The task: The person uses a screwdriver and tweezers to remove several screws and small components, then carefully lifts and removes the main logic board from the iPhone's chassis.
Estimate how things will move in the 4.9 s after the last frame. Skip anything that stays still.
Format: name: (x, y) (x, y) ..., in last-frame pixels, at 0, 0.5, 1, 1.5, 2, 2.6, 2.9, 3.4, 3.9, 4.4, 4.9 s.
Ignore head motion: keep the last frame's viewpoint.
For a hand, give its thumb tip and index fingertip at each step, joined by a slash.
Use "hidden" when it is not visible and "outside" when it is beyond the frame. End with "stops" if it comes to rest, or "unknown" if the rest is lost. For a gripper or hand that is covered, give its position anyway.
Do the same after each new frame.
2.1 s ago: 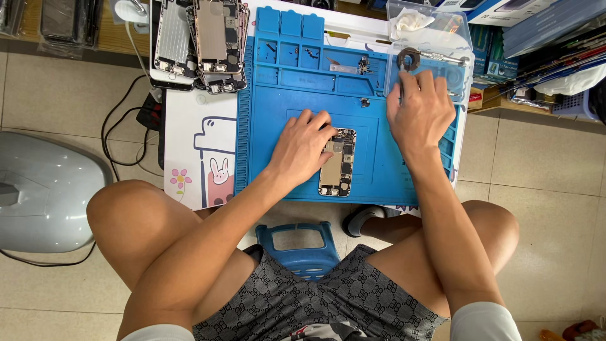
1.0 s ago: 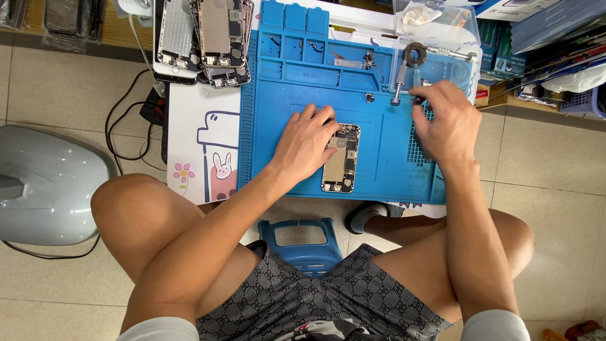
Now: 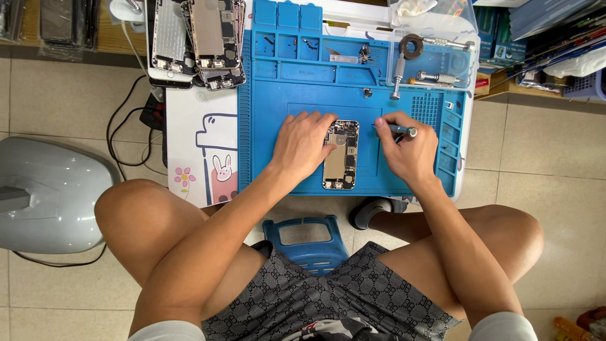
blue precision screwdriver: (398, 130) (392, 133) (375, 134) (373, 134) (373, 134) (373, 134) (363, 129) (368, 124) (367, 125) (379, 126) (362, 130)
right hand: (382, 118)/(380, 127) (379, 117)/(372, 128) (359, 117)/(356, 131) (359, 117)/(356, 132) (359, 117)/(356, 132) (359, 116)/(355, 132) (343, 121)/(358, 121) (349, 124)/(358, 123) (348, 124)/(356, 125) (359, 116)/(366, 117) (344, 123)/(348, 118)

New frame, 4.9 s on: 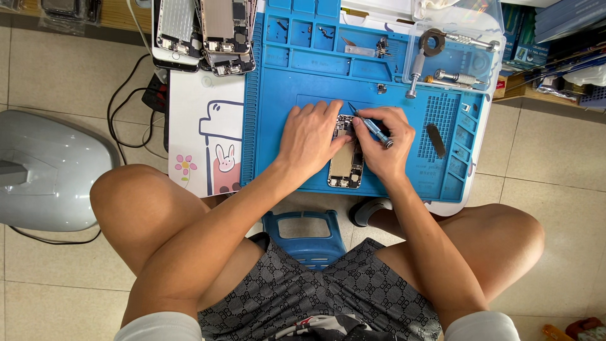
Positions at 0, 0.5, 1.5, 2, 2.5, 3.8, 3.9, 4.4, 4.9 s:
left hand: (345, 141)/(340, 107) (348, 139)/(346, 105) (349, 140)/(349, 107) (353, 140)/(348, 109) (354, 144)/(348, 111) stops
right hand: (355, 119)/(360, 114) (355, 118)/(360, 114) (356, 118)/(360, 114) (361, 117)/(366, 113) (362, 116)/(368, 113) (357, 116)/(362, 112) (357, 115)/(364, 112) (368, 112)/(372, 113) (367, 112)/(371, 112)

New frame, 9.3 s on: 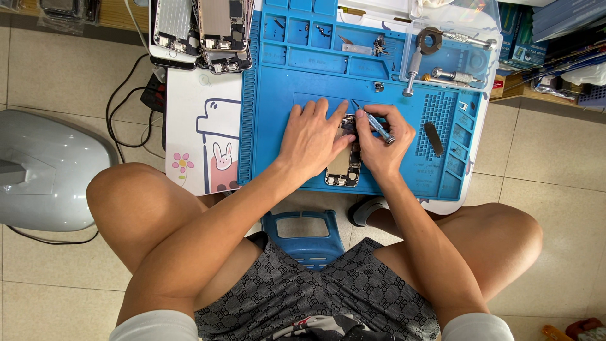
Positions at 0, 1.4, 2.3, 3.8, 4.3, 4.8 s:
blue precision screwdriver: (376, 124) (433, 68) (425, 69) stops
silver precision screwdriver: (413, 71) (413, 71) (414, 66) (385, 106) (373, 109) (367, 111)
left hand: (354, 138)/(345, 106) (341, 144)/(340, 113) (341, 144)/(340, 112) (350, 175)/(343, 129) stops
right hand: (362, 109)/(366, 109) (431, 71)/(431, 69) (408, 89)/(404, 83) (384, 99)/(416, 77) (368, 104)/(383, 95) (360, 106)/(375, 99)

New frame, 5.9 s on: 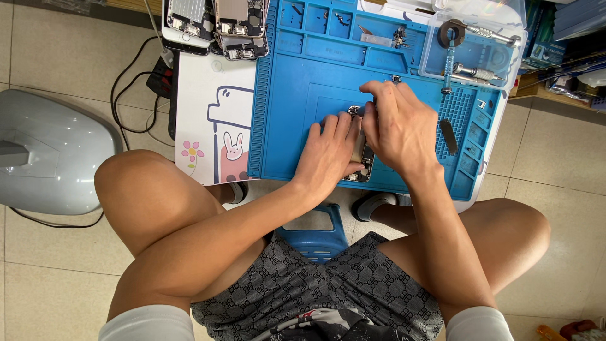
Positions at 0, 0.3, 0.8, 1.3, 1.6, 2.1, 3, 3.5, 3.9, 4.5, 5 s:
silver precision screwdriver: (373, 108) (372, 108) (372, 108) (370, 109) (373, 109) (373, 109) (373, 108) (384, 107) (463, 73) (438, 65) (432, 68)
right hand: (371, 103)/(365, 89) (373, 101)/(367, 83) (374, 101)/(366, 86) (374, 108)/(368, 92) (373, 102)/(367, 92) (376, 105)/(368, 94) (379, 104)/(371, 94) (372, 101)/(380, 90) (451, 61)/(452, 64) (435, 76)/(433, 75) (462, 74)/(469, 67)

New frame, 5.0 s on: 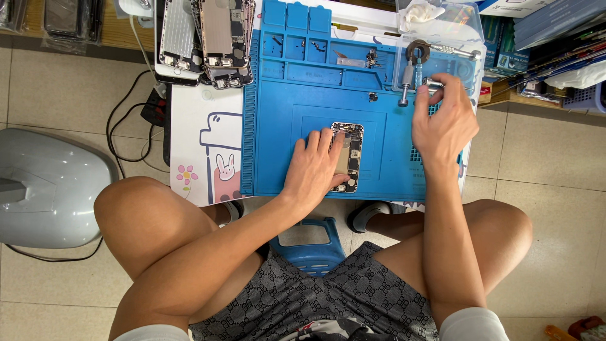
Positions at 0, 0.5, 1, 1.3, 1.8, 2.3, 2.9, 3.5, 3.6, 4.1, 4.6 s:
blue precision screwdriver: (419, 74) (442, 79) (412, 126) (397, 128) (379, 129) (367, 130) (365, 129) (366, 130) (367, 129) (376, 123) (357, 131)
left hand: (348, 182)/(340, 136) (349, 182)/(340, 137) (349, 183)/(341, 136) (349, 182)/(341, 136) (349, 181)/(340, 136) (347, 181)/(338, 138) (347, 182)/(338, 138) (346, 181)/(338, 137) (346, 181)/(339, 136) (347, 181)/(340, 135) (334, 155)/(318, 119)
right hand: (427, 88)/(433, 81) (447, 86)/(449, 78) (424, 105)/(431, 115) (390, 112)/(402, 121) (367, 122)/(363, 127) (357, 123)/(358, 130) (355, 123)/(357, 130) (355, 123)/(357, 130) (358, 122)/(358, 129) (367, 117)/(366, 119) (345, 125)/(348, 122)

